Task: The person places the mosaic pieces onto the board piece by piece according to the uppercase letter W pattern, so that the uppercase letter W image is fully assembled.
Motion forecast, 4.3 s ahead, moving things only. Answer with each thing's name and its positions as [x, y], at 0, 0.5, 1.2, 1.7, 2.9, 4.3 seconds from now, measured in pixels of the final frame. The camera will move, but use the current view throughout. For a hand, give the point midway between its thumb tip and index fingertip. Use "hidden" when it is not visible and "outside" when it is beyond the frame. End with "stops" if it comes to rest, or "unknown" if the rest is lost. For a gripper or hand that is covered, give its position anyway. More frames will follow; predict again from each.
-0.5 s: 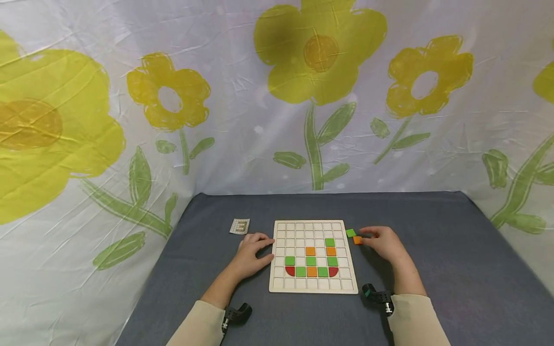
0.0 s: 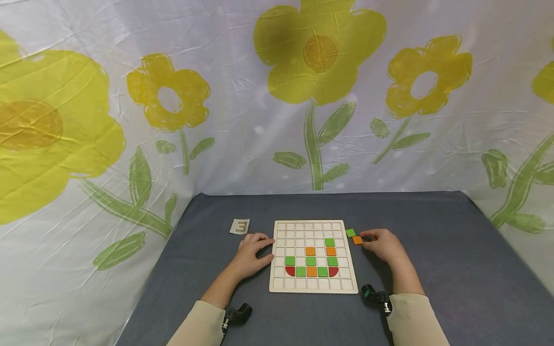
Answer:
orange square mosaic tile: [357, 240] [357, 241] [335, 235] [309, 245] [290, 251] [290, 252]
right hand: [354, 238] [354, 241] [331, 235] [307, 245] [287, 249] [344, 230]

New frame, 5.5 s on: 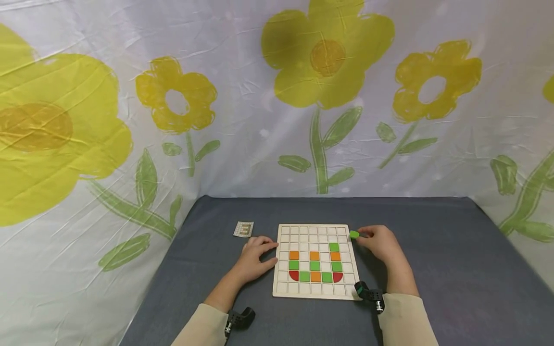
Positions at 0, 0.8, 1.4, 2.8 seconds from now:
green square mosaic tile: [354, 235] [307, 237] [294, 250] [295, 246]
right hand: [349, 234] [302, 237] [291, 248] [294, 243]

